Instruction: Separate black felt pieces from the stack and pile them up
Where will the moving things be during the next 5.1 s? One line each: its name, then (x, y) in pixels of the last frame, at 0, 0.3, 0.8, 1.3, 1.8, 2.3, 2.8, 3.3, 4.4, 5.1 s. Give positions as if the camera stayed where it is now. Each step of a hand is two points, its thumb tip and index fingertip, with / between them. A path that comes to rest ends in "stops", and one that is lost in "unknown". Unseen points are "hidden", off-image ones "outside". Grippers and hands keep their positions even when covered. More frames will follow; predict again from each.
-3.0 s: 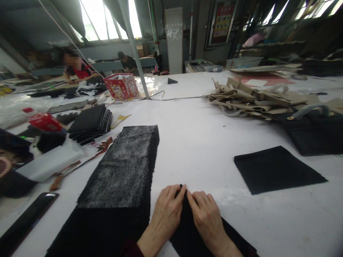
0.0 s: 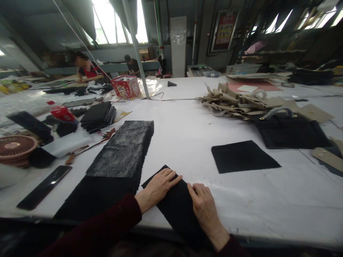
black felt piece: (180, 204) (180, 204) (179, 206) (179, 205) (179, 204) (179, 204) (180, 203) (181, 203) (177, 203) (232, 189)
left hand: (171, 184)/(183, 177) (173, 185)/(185, 178) (176, 187)/(188, 182) (178, 191)/(193, 187) (179, 194)/(200, 191) (180, 194)/(203, 193) (178, 194)/(203, 195) (179, 195)/(204, 195) (173, 174)/(175, 172) (211, 164)/(210, 167)
right hand: (193, 193)/(187, 185) (197, 196)/(190, 188) (200, 200)/(195, 191) (205, 205)/(200, 195) (210, 209)/(205, 197) (212, 211)/(208, 202) (215, 214)/(211, 204) (226, 218)/(216, 210) (210, 206)/(204, 196) (248, 171)/(239, 163)

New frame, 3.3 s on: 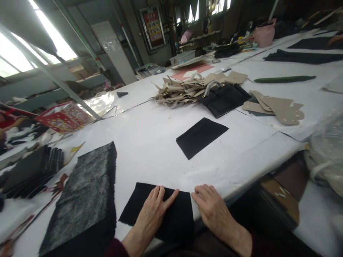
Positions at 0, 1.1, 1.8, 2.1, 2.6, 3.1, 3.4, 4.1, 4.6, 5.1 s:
black felt piece: (161, 211) (160, 212) (199, 169) (202, 138) (198, 137) stops
black felt piece: (83, 241) (83, 241) (83, 241) (83, 241) (83, 241) (83, 241) outside (113, 240) (146, 213) (159, 214)
left hand: (159, 203)/(178, 189) (144, 187)/(147, 183) (174, 158)/(174, 161) (183, 135)/(182, 137) (152, 166)/(150, 164) (85, 243)/(90, 244) (78, 248)/(84, 245) unknown
right hand: (198, 199)/(190, 197) (185, 197)/(178, 191) (203, 147)/(196, 143) (204, 119)/(200, 119) unknown

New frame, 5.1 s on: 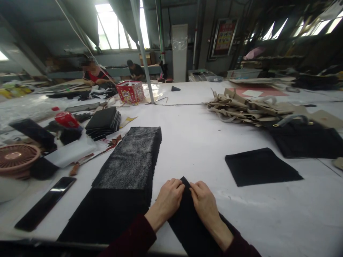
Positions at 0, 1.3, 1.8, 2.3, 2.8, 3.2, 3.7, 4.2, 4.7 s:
black felt piece: (193, 223) (189, 215) (190, 216) (193, 224) (197, 228) (196, 228) (196, 227) (198, 229) (199, 228)
left hand: (181, 191)/(186, 190) (179, 189)/(187, 180) (177, 188)/(184, 177) (178, 190)/(186, 181) (180, 194)/(190, 183) (181, 196)/(194, 186) (185, 198)/(199, 191) (190, 203)/(205, 197) (196, 208)/(211, 205)
right hand: (193, 188)/(188, 186) (192, 193)/(186, 185) (191, 192)/(185, 185) (193, 192)/(186, 185) (201, 201)/(193, 193) (206, 206)/(199, 197) (211, 213)/(205, 202) (220, 222)/(211, 209) (229, 231)/(218, 216)

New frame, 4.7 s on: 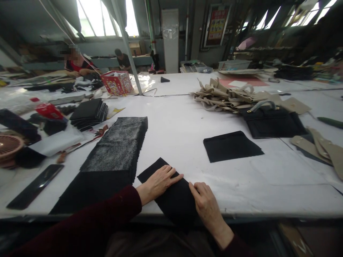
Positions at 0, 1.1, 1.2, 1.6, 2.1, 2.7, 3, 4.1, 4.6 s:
black felt piece: (173, 193) (171, 192) (171, 192) (172, 191) (172, 191) (174, 195) (173, 191) (229, 152) (228, 149)
left hand: (171, 180)/(184, 176) (180, 189)/(197, 185) (180, 190)/(197, 185) (179, 189)/(198, 187) (179, 190)/(198, 186) (165, 171)/(174, 167) (173, 173)/(172, 173) (215, 139)/(218, 137) (171, 154)/(170, 154)
right hand: (196, 193)/(188, 183) (203, 199)/(199, 189) (203, 200)/(199, 189) (205, 200)/(201, 192) (208, 202)/(202, 190) (199, 200)/(196, 188) (195, 191)/(190, 176) (236, 136)/(228, 133) (218, 146)/(215, 141)

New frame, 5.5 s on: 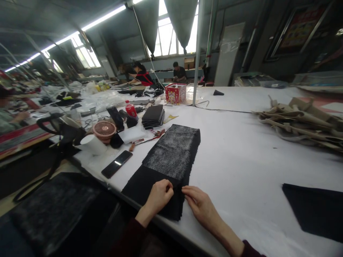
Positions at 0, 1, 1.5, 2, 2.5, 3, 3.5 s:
black felt piece: (152, 191) (163, 186) (170, 182) (235, 235) (227, 228) (225, 222) (225, 220)
right hand: (188, 196)/(181, 193) (180, 192)/(176, 195) (204, 182)/(197, 189) (232, 200)/(230, 201) (231, 201)/(224, 193) stops

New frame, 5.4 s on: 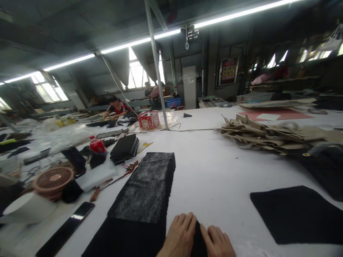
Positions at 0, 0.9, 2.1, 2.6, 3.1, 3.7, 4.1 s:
black felt piece: (198, 244) outside outside outside outside outside outside
left hand: (194, 232)/(197, 219) (193, 235)/(201, 222) (203, 253)/(221, 244) outside/(231, 254) outside outside outside
right hand: (211, 240)/(200, 226) (214, 245)/(205, 233) outside outside outside outside outside

